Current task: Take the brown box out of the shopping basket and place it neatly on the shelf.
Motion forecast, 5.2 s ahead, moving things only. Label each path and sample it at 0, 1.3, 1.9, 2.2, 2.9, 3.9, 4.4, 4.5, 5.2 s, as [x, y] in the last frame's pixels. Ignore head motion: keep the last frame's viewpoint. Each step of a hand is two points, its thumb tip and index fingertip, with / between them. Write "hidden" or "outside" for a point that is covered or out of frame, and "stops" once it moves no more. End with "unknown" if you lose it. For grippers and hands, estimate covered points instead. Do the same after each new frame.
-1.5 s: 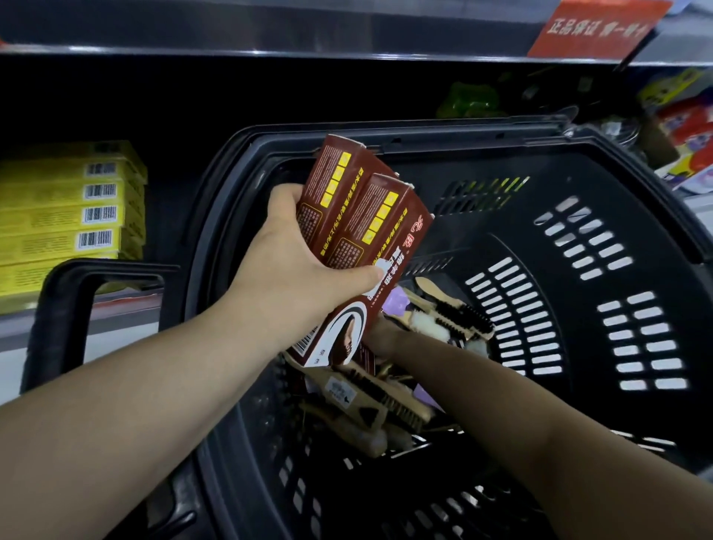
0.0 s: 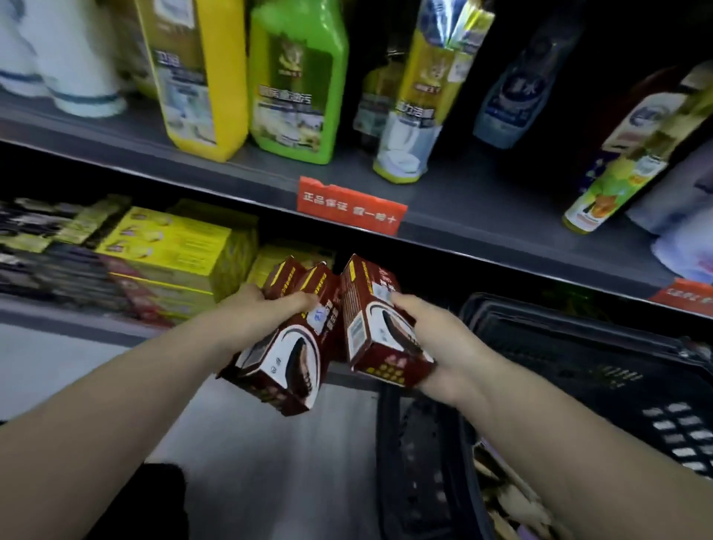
brown shoe polish box: [382, 323] [349, 340] hidden hidden [352, 338] stops
brown shoe polish box: [299, 343] [268, 323] [318, 298] [299, 318] [370, 295] [358, 318] hidden hidden hidden
brown shoe polish box: [265, 317] [235, 294] [268, 303] [282, 360] [280, 451] [311, 409] [322, 315] [330, 316] [333, 331]
left hand: [328, 295]/[293, 301] [282, 294]/[248, 292] [275, 278]/[265, 291] [279, 292]/[293, 304] [307, 382]/[266, 367] [313, 411]/[315, 374] [314, 309]/[313, 297] [323, 309]/[319, 300] [314, 322]/[303, 308]
right hand: [379, 299]/[362, 313] [365, 349]/[350, 324] [313, 287]/[306, 300] [299, 312]/[292, 321] [374, 302]/[374, 275] [383, 341]/[389, 334] [320, 303]/[315, 308] [326, 308]/[325, 308] [348, 316]/[342, 306]

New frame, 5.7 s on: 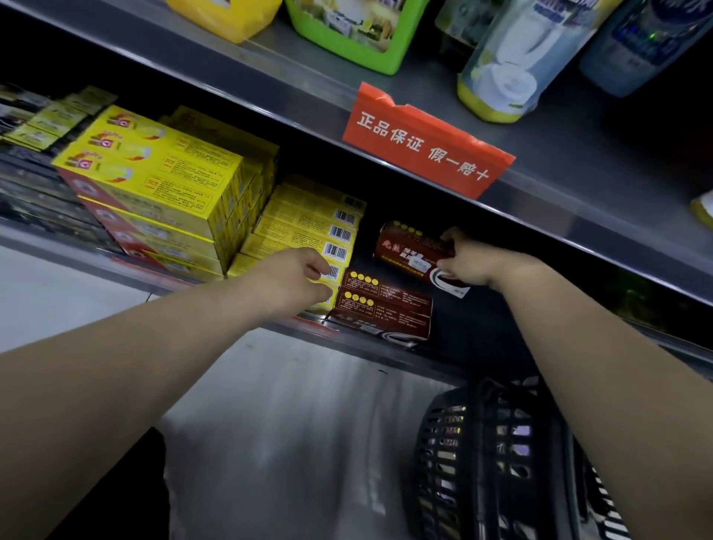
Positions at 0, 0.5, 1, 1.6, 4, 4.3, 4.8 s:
brown shoe polish box: [421, 258] [388, 272] stops
brown shoe polish box: hidden hidden hidden [466, 426] [564, 365] [579, 374] [453, 358]
brown shoe polish box: hidden hidden hidden hidden [486, 444] outside [554, 356]
black shopping basket: [546, 457] [546, 457] [663, 510] [637, 534] [559, 451] stops
left hand: [334, 286]/[333, 267] [339, 292]/[346, 284] [544, 410]/[568, 392] [626, 457]/[627, 450] [593, 308]/[557, 264] [594, 321]/[576, 347] [501, 272]/[482, 307]
right hand: [435, 261]/[439, 236] [399, 290]/[396, 263] [598, 381]/[598, 345] [468, 418]/[472, 418] [495, 432]/[502, 415] outside/[694, 420] [590, 296]/[518, 302]

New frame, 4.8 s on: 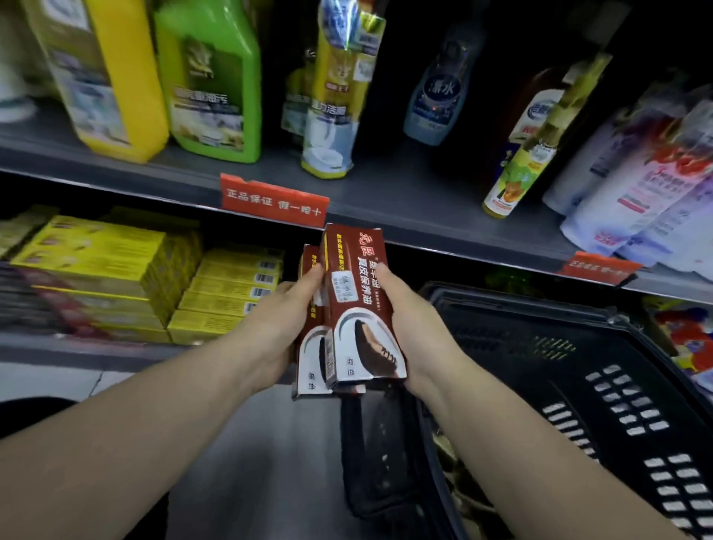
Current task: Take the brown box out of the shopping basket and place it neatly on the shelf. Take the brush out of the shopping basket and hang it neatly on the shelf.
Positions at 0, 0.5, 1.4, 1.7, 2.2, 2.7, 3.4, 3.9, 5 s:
brown shoe polish box: [314, 328] [234, 330] [223, 304] [238, 301] [300, 275] [305, 271] [316, 273] [316, 273] hidden
brown shoe polish box: [361, 306] [269, 304] [306, 286] [302, 280] [309, 279] [315, 277] stops
black shopping basket: [540, 418] [540, 418] [540, 418] [540, 418] [540, 418] [540, 418] [540, 418] [571, 455] [540, 458]
wooden brush with olive bristles: hidden hidden hidden hidden hidden hidden hidden [488, 462] [481, 383]
left hand: [325, 265]/[335, 294] [243, 278]/[259, 303] [225, 275]/[218, 281] [231, 275]/[226, 281] [263, 284]/[246, 269] [251, 289]/[251, 284] [378, 320]/[386, 311] [494, 401]/[496, 400] [480, 393]/[479, 398]
right hand: [371, 266]/[348, 283] [271, 291]/[262, 308] [314, 291]/[305, 277] [296, 280]/[292, 268] [294, 263]/[301, 258] [310, 277]/[308, 262] [389, 294]/[378, 288] [485, 466]/[478, 456] [490, 443]/[473, 408]

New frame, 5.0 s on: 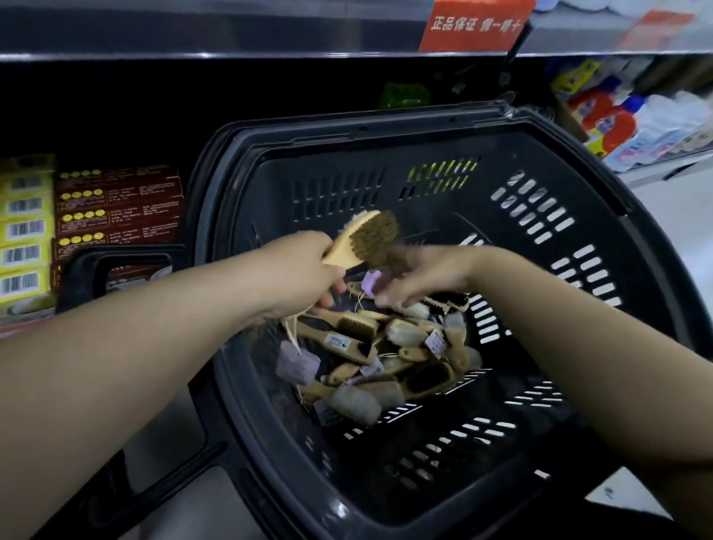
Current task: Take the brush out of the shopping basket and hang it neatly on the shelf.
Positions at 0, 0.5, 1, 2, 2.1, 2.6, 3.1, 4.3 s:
wooden brush with olive bristles: [343, 252] [343, 242] [340, 244] [312, 228] [310, 226] [310, 216] [304, 216] [306, 212]
wooden brush with olive bristles: [414, 384] [397, 380] [356, 281] [326, 241] [323, 238] [328, 228] [317, 214] [316, 209]
wooden brush with olive and white bristles: [340, 399] [340, 399] [340, 399] [334, 377] [334, 371] [357, 267] [333, 241] [336, 234]
wooden brush with black bristles: [332, 341] [332, 341] [332, 341] [332, 341] [332, 341] [332, 341] [332, 341] [347, 354]
left hand: [342, 265]/[347, 270] [352, 274]/[357, 254] [358, 273]/[358, 246] [335, 281]/[338, 260] [334, 279]/[337, 258] [336, 251]/[341, 238] [343, 281]/[338, 255] [354, 260]/[343, 256]
right hand: [377, 316]/[364, 278] [415, 369]/[398, 359] [390, 265]/[381, 243] [361, 399]/[367, 375] [359, 387]/[369, 368] [391, 202]/[381, 246] [391, 216]/[359, 238] [382, 356]/[366, 335]

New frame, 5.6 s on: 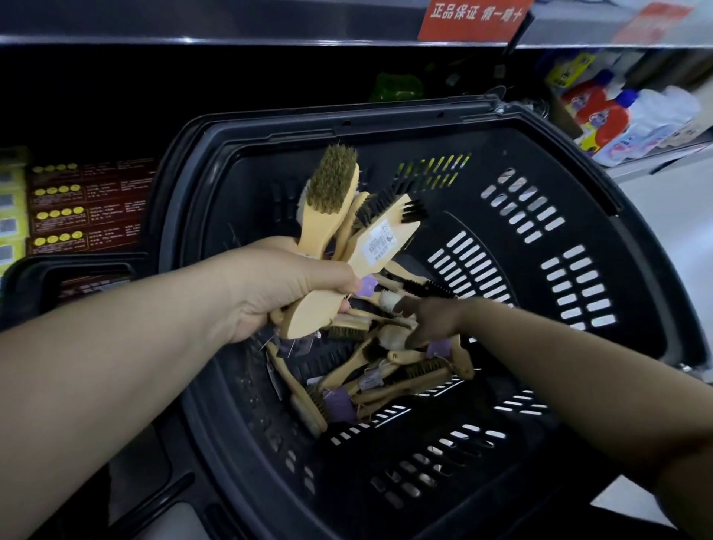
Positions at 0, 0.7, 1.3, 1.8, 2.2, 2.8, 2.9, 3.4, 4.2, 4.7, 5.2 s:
black shopping basket: [418, 317] [418, 317] [418, 317] [418, 317] [418, 317] [418, 317] [354, 282] [427, 291] [391, 274] stops
wooden brush with olive bristles: [316, 232] [352, 223] [342, 188] [55, 190] outside outside outside outside outside outside outside
wooden brush with olive bristles: [348, 223] [378, 222] hidden hidden hidden hidden hidden hidden hidden hidden hidden
wooden brush with olive and white bristles: [362, 228] hidden hidden [17, 151] outside outside outside outside outside outside outside
wooden brush with black bristles: [354, 265] [385, 262] [396, 203] [85, 194] outside outside outside outside outside [10, 229] [129, 200]
wooden brush with white and olive bristles: [403, 336] [413, 360] [502, 223] [246, 208] outside [118, 219] [150, 236] [180, 192] [185, 218] [161, 212] [161, 212]
left hand: [359, 294]/[349, 293] [392, 287]/[381, 277] [414, 233]/[419, 247] [168, 247]/[251, 224] outside/[15, 220] outside outside [5, 231]/[11, 229] [33, 232]/[22, 235] [34, 231]/[42, 235] [37, 242]/[40, 237]
right hand: [407, 345]/[396, 310] [410, 366]/[392, 342] [450, 166]/[437, 165] [301, 92]/[227, 132] [46, 150]/outside [153, 184]/[131, 201] [177, 198]/[162, 218] [191, 190]/[194, 175] [208, 244]/[202, 234] [191, 205]/[184, 214] [140, 199]/[119, 207]

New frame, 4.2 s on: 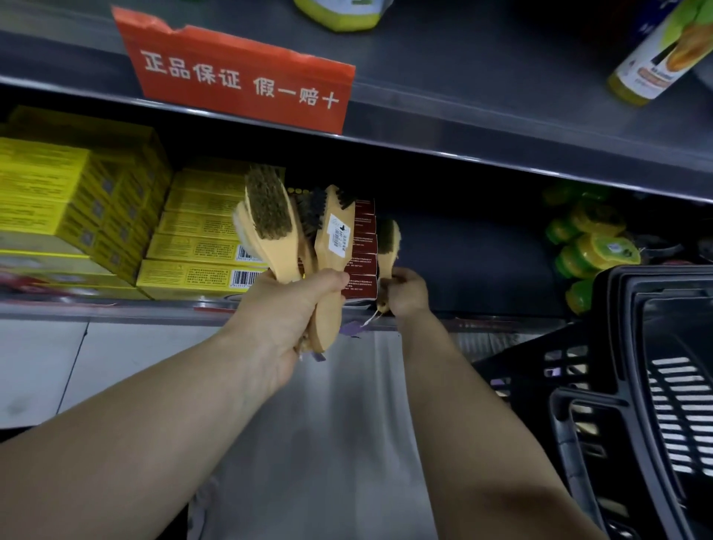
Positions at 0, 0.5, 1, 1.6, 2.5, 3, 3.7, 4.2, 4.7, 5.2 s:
wooden brush with olive bristles: [281, 254] [284, 252] [294, 252] [292, 254] [308, 259] [310, 257] [323, 252] [344, 264] [377, 252] [470, 279]
wooden brush with olive bristles: hidden hidden hidden hidden [330, 257] [340, 257] [460, 279] [442, 270] [451, 269] [451, 269]
wooden brush with olive and white bristles: [306, 251] [310, 249] [330, 253] [335, 265] [431, 269] [434, 261] stops
wooden brush with black bristles: [333, 265] [336, 266] [395, 256] [402, 263] stops
left hand: [348, 273]/[337, 271] [352, 274]/[337, 270] [338, 277]/[336, 271] [344, 276]/[329, 265] [353, 280]/[341, 278] [354, 263]/[347, 275] [353, 242]/[351, 256] [347, 270]/[362, 277] [376, 268]/[387, 269] [386, 292]/[397, 295]
right hand: [387, 287]/[382, 275] [399, 256]/[388, 260] [400, 256]/[381, 257] [401, 275]/[396, 270] [430, 283]/[421, 279] [409, 253]/[392, 263] [449, 296]/[443, 298] [444, 289]/[444, 289] [385, 290]/[379, 271] [469, 293]/[464, 294]

